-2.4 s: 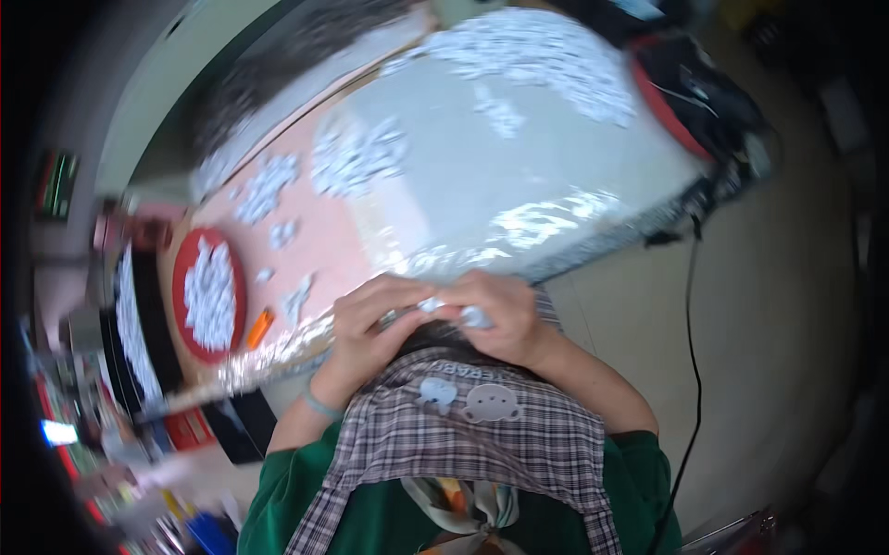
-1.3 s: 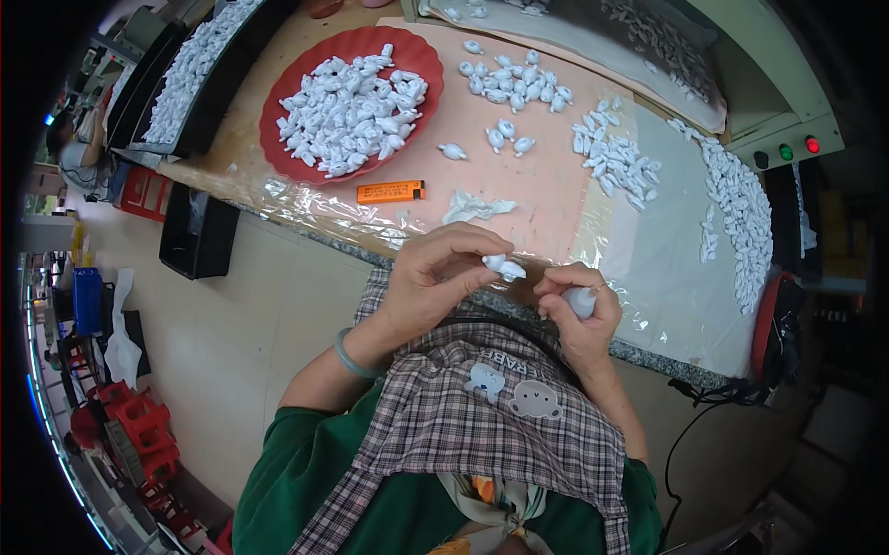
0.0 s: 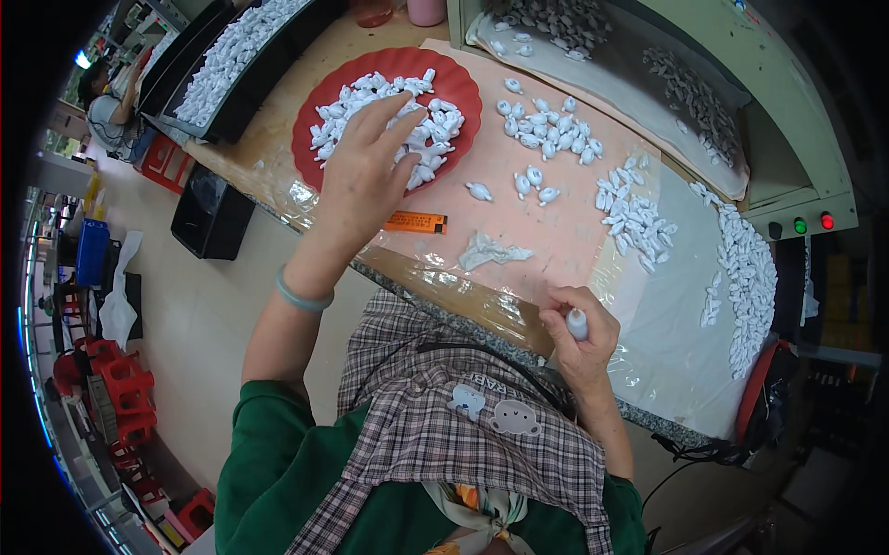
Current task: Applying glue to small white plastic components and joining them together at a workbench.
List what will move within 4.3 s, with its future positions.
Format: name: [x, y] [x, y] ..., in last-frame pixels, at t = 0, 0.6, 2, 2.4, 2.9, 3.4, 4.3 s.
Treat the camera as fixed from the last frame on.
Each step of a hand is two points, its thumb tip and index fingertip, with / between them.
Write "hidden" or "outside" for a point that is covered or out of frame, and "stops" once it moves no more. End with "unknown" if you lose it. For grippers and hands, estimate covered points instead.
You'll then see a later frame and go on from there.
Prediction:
translucent glue bottle: [576, 323] [590, 326] [616, 342] [616, 341] [615, 345] [609, 351] [605, 346]
rounded white plastic body: [479, 190] [502, 203] [539, 308] [538, 313] [536, 318] [533, 311] [534, 309]
left hand: [407, 147]/[419, 118] [492, 219]/[513, 189] [524, 308]/[545, 296] [527, 313]/[546, 301] [528, 319]/[542, 308] [529, 316]/[534, 302] [528, 314]/[534, 299]
right hand: [541, 311]/[557, 292] [573, 322]/[597, 288] [619, 349]/[632, 313] [620, 351]/[636, 312] [615, 360]/[636, 319] [606, 366]/[628, 327] [604, 359]/[627, 322]

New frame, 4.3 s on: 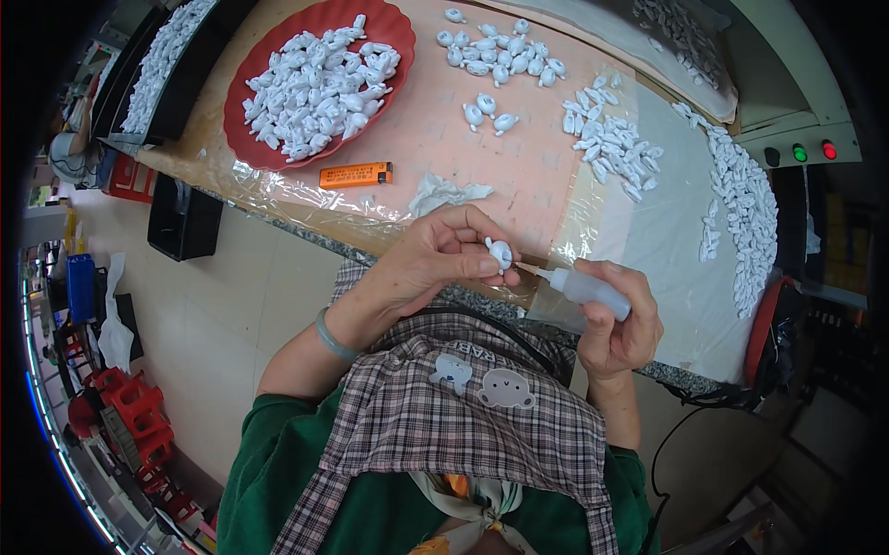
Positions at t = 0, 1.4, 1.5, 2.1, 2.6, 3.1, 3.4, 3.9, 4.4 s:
translucent glue bottle: [590, 291] [614, 187] [613, 188] [583, 280] [574, 287] [570, 318] [570, 320] [565, 322] [560, 325]
rounded white plastic body: [500, 254] [499, 255] [500, 256] [510, 262] [515, 279] [509, 313] [509, 314] [509, 312] [507, 290]
slim white plastic piece: hidden hidden hidden [534, 274] [532, 286] [522, 318] [523, 320] [521, 309] [519, 297]
left hand: [495, 261]/[501, 242] [496, 262]/[503, 248] [495, 259]/[502, 246] [504, 271]/[516, 252] [508, 292]/[518, 268] [499, 330]/[509, 302] [499, 332]/[508, 306] [499, 329]/[507, 303] [499, 305]/[514, 281]
right hand: [590, 307]/[614, 261] [605, 189]/[615, 172] [606, 191]/[612, 173] [541, 278]/[543, 266] [534, 292]/[545, 279] [525, 326]/[537, 317] [524, 327]/[537, 318] unknown

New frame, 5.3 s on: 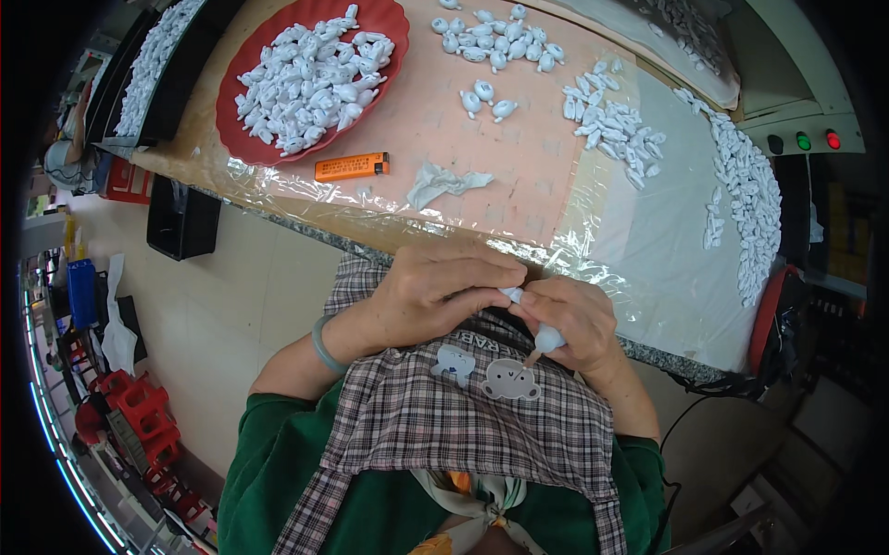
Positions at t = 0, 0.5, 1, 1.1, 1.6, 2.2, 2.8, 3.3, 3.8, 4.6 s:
translucent glue bottle: [549, 339] [547, 332] [585, 281] [581, 283] [575, 283] [600, 261] [630, 263] [626, 272] [621, 270] [620, 280]
rounded white plastic body: [510, 294] [510, 290] [298, 85] hidden hidden hidden hidden hidden hidden hidden
rounded white plastic body: [471, 101] [471, 101] [471, 101] [471, 101] [480, 100] [514, 201] [523, 235] [524, 236] [526, 243] [520, 246]
left hand: [503, 298]/[516, 274] [500, 294]/[513, 272] [310, 101]/[306, 72] [314, 89]/[314, 60] [475, 110]/[475, 93] [507, 208]/[521, 186] [507, 237]/[531, 210] [509, 238]/[534, 213] [512, 243]/[535, 218] [513, 251]/[519, 233]
right hand: [510, 312]/[526, 296] [510, 309]/[526, 293] [552, 268]/[564, 248] [550, 270]/[561, 249] [551, 267]/[557, 250] [590, 262]/[605, 233] [642, 273]/[650, 223] [634, 286]/[647, 238] [626, 283]/[639, 239] [621, 298]/[640, 252]

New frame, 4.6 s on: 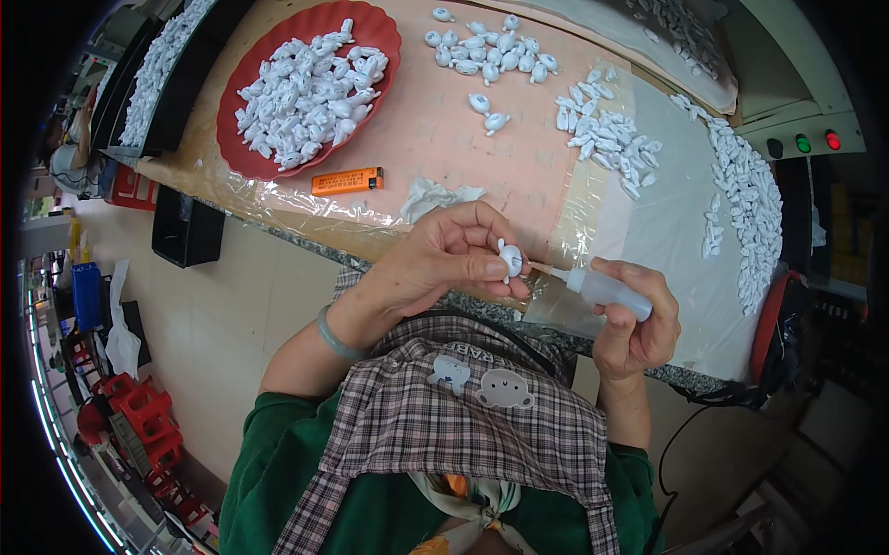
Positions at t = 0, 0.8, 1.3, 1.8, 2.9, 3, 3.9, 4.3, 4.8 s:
translucent glue bottle: [610, 293] [606, 292] [631, 247] [660, 208] [578, 285] [576, 293] [567, 308] stops
rounded white plastic body: [510, 259] [504, 250] [495, 239] [497, 240] [515, 271] [514, 281] [507, 296] [506, 296] [508, 286]
slim white plastic piece: hidden hidden hidden [629, 189] [530, 278] [527, 285] [518, 303] [517, 303] [519, 291]
left hand: [503, 265]/[510, 247] [500, 258]/[503, 236] [490, 247]/[491, 228] [492, 244]/[492, 228] [505, 282]/[520, 257] [504, 291]/[519, 266] [500, 310]/[508, 288] [498, 311]/[508, 287] [500, 297]/[514, 275]
right hand: [611, 312]/[631, 265] [608, 311]/[628, 264] [612, 249]/[640, 224] [641, 202]/[648, 191] [535, 281]/[540, 272] [532, 288]/[538, 280] [523, 308]/[530, 299] [520, 306]/[529, 298] [521, 299]/[534, 291]

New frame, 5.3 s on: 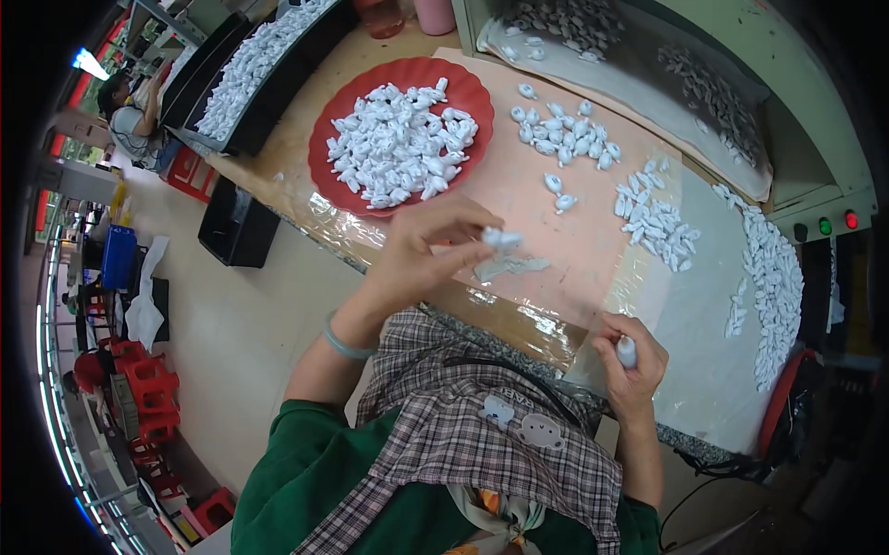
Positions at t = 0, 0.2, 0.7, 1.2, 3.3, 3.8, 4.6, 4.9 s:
translucent glue bottle: [626, 351] [625, 351] [622, 348] [622, 348] [645, 348] [647, 352] [642, 351] [675, 322]
rounded white plastic body: [496, 239] [424, 141] hidden hidden hidden hidden hidden hidden
rounded white plastic body: [553, 183] [553, 183] [553, 183] [542, 199] [568, 322] [567, 326] [564, 315] [560, 310]
left hand: [486, 252]/[496, 226] [431, 166]/[440, 130] [546, 183]/[562, 172] [533, 205]/[549, 191] [557, 317]/[578, 309] [557, 323]/[572, 316] [556, 317]/[564, 308] [553, 312]/[560, 301]
right hand: [594, 338]/[607, 317] [599, 338]/[609, 320] [594, 338]/[607, 321] [594, 336]/[607, 319] [649, 356]/[664, 315] [648, 362]/[667, 323] [634, 358]/[657, 328] [662, 323]/[682, 303]

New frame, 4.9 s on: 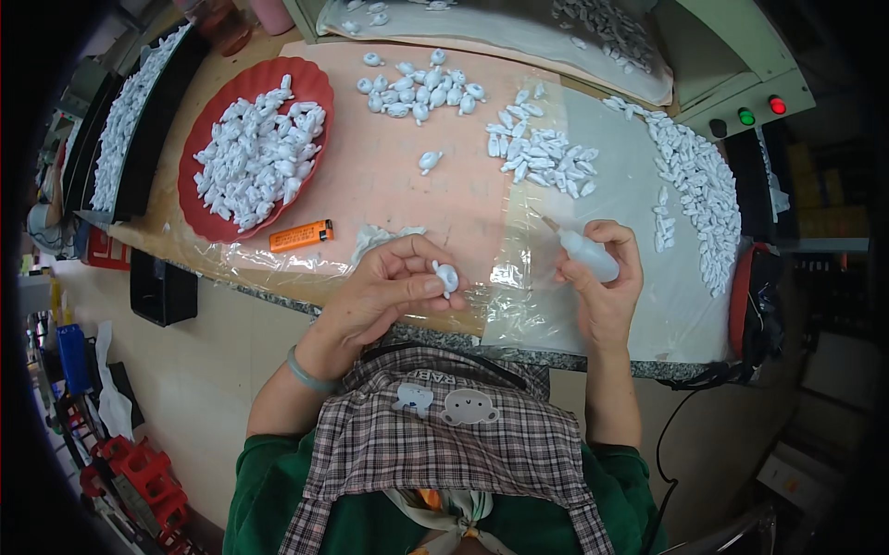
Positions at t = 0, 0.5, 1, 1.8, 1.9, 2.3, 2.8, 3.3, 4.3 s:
translucent glue bottle: [588, 254] [622, 201] [584, 184] [548, 293] [546, 294] [531, 305] [525, 331] [501, 332] [474, 317]
rounded white plastic body: [446, 277] [444, 276] [429, 273] [461, 284] [461, 285] [467, 296] [465, 317] [450, 317] [432, 300]
slim white plastic piece: hidden hidden hidden [496, 293] [495, 295] [483, 299] [477, 323] [459, 323] hidden
left hand: [442, 280]/[448, 266] [435, 279]/[446, 265] [428, 277]/[433, 261] [450, 290]/[463, 266] [452, 290]/[464, 267] [461, 306]/[469, 283] [461, 328]/[469, 304] [441, 329]/[446, 305] [426, 316]/[428, 287]
right hand: [571, 260]/[590, 231] [600, 202]/[604, 194] [585, 196]/[583, 174] [504, 296]/[506, 285] [503, 297]/[506, 286] [488, 305]/[496, 292] [478, 330]/[490, 321] [471, 331]/[476, 319] [455, 329]/[473, 314]

